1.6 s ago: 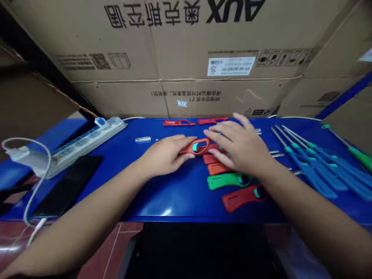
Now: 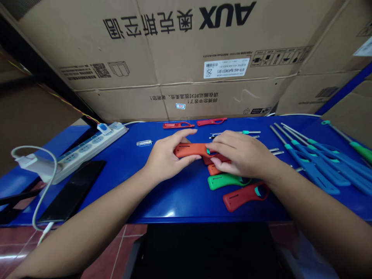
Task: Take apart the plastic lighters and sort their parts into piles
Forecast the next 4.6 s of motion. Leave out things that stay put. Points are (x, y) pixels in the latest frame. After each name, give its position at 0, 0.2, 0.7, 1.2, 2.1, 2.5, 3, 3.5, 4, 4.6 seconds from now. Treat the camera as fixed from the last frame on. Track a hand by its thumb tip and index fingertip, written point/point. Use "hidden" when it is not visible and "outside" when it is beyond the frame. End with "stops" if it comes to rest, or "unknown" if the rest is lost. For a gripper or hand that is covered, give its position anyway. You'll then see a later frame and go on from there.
orange lighter body shell: (196, 152) (198, 155) (202, 157) (203, 158) (197, 151) (200, 152) (201, 154) (199, 150) (198, 151) (197, 148)
orange lighter cover shell: hidden hidden hidden hidden hidden hidden hidden (194, 146) (194, 146) (210, 160)
left hand: (199, 158)/(196, 133) (201, 161)/(200, 136) (206, 164)/(205, 140) (207, 165)/(205, 140) (203, 156)/(197, 133) (204, 158)/(198, 132) (205, 161)/(203, 134) (203, 155)/(197, 133) (201, 157)/(195, 133) (201, 160)/(195, 133)
right hand: (216, 158)/(210, 151) (215, 160)/(203, 148) (215, 162)/(208, 152) (217, 164)/(208, 154) (216, 158)/(207, 153) (219, 160)/(218, 161) (215, 163)/(215, 160) (218, 152)/(212, 149) (216, 156)/(206, 146) (215, 142)/(204, 141)

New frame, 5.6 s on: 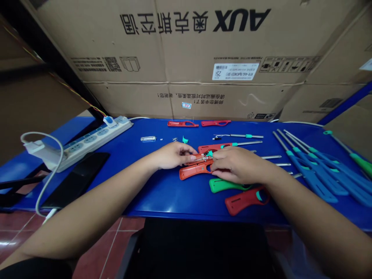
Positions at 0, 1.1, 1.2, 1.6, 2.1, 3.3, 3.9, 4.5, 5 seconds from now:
orange lighter body shell: (196, 160) (199, 157) (199, 157) (199, 158) (202, 160) (202, 165) (199, 163) (204, 162) (205, 162)
orange lighter cover shell: (195, 170) (212, 127) (212, 125) (212, 120) (216, 120) stops
teal lighter trigger: (209, 154) (212, 155) (211, 155) (211, 155) (211, 156) (206, 139) (194, 142) stops
clear lighter fuel tank: (192, 161) (195, 160) (195, 160) (195, 160) (199, 160) (200, 164) (196, 164) (199, 160) (198, 154)
left hand: (197, 160)/(199, 159) (198, 166)/(199, 156) (198, 166)/(199, 156) (198, 166)/(200, 156) (197, 162)/(203, 160) (200, 166)/(204, 165) (200, 171)/(200, 163) (200, 159)/(200, 159) (198, 156)/(203, 153)
right hand: (215, 174)/(213, 176) (223, 131)/(223, 132) (223, 129)/(223, 130) (221, 125)/(222, 125) (220, 160)/(219, 159) (205, 140)/(207, 142) (213, 159)/(212, 159) (213, 160)/(209, 159) (226, 161)/(218, 159)

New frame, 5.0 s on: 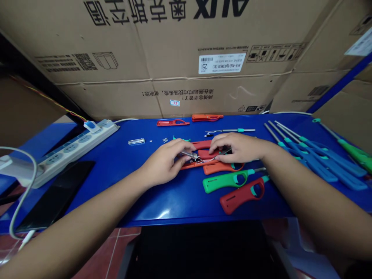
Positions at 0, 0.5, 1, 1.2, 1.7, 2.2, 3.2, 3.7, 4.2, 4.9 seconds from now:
orange lighter body shell: (196, 163) (197, 161) (197, 180) (201, 122) (169, 121) stops
clear lighter fuel tank: (188, 154) (191, 154) (188, 153) (187, 176) (188, 178) (191, 173) (177, 162) (185, 164) (180, 165) (131, 134)
metal nozzle tube with wire: hidden hidden (215, 149) (215, 149) (215, 149) (215, 149) (198, 159) hidden hidden (201, 158)
left hand: (189, 156)/(194, 153) (190, 151)/(194, 151) (191, 153)/(192, 154) (193, 173)/(194, 168) (195, 172)/(193, 168) (204, 186)/(190, 167) (182, 166)/(183, 163) (190, 168)/(191, 163) (187, 165)/(191, 167) (135, 135)/(138, 134)
right hand: (219, 158)/(211, 157) (217, 160)/(216, 160) (224, 167)/(226, 168) (222, 127)/(226, 127) (182, 123)/(183, 124) (183, 134)/(185, 135) (202, 167)/(204, 169) (198, 166)/(197, 166) (195, 164)/(200, 171) (156, 140)/(156, 143)

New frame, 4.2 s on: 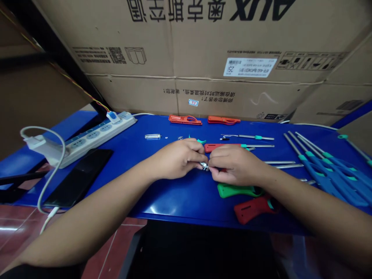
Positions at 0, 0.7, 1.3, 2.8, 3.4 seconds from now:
clear lighter fuel tank: (201, 164) (149, 128) hidden (150, 132) (150, 132)
metal nozzle tube with wire: hidden (215, 160) (239, 150) (258, 139) (266, 141)
left hand: (205, 165)/(208, 168) (152, 130)/(153, 129) (173, 128)/(173, 126) (199, 146)/(199, 145) (225, 151)/(231, 148)
right hand: (212, 165)/(217, 173) (171, 137)/(171, 139) (253, 151)/(249, 150) (265, 142)/(268, 142) (285, 221)/(277, 222)

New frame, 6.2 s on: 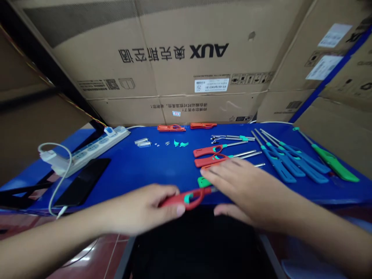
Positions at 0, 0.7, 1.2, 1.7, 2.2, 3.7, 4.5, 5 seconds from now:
red lighter body: (185, 200) (187, 152) (186, 148) (184, 127) (185, 136) (194, 159) (190, 158) (191, 159)
left hand: (182, 213)/(173, 216) (190, 157)/(187, 157) (188, 153)/(188, 147) (183, 133)/(185, 139) (189, 143)/(189, 137) (194, 164)/(196, 161) (189, 156)/(192, 159) (189, 156)/(190, 161)
right hand: (212, 209)/(203, 179) (196, 158)/(200, 157) (197, 150)/(194, 146) (199, 134)/(201, 140) (186, 158)/(185, 145) (212, 143)/(212, 145) (207, 154)/(203, 154) (208, 156)/(207, 156)

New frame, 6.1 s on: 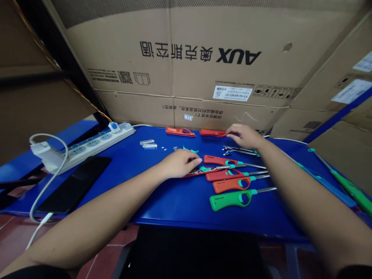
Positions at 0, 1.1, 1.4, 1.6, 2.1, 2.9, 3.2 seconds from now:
teal lighter trigger: (205, 169) (206, 169) (209, 169) (208, 167) (213, 162) (200, 151) (199, 152)
left hand: (202, 161)/(195, 169) (201, 181)/(198, 168) (202, 178)/(202, 166) (203, 175)/(204, 165) (203, 177)/(203, 168) (194, 173)/(193, 171) (195, 170)/(196, 169)
right hand: (228, 135)/(226, 137) (224, 160)/(221, 160) (218, 167)/(217, 169) (210, 171)/(212, 169) (213, 165)/(216, 168) (200, 151)/(204, 153) (214, 166)/(213, 167)

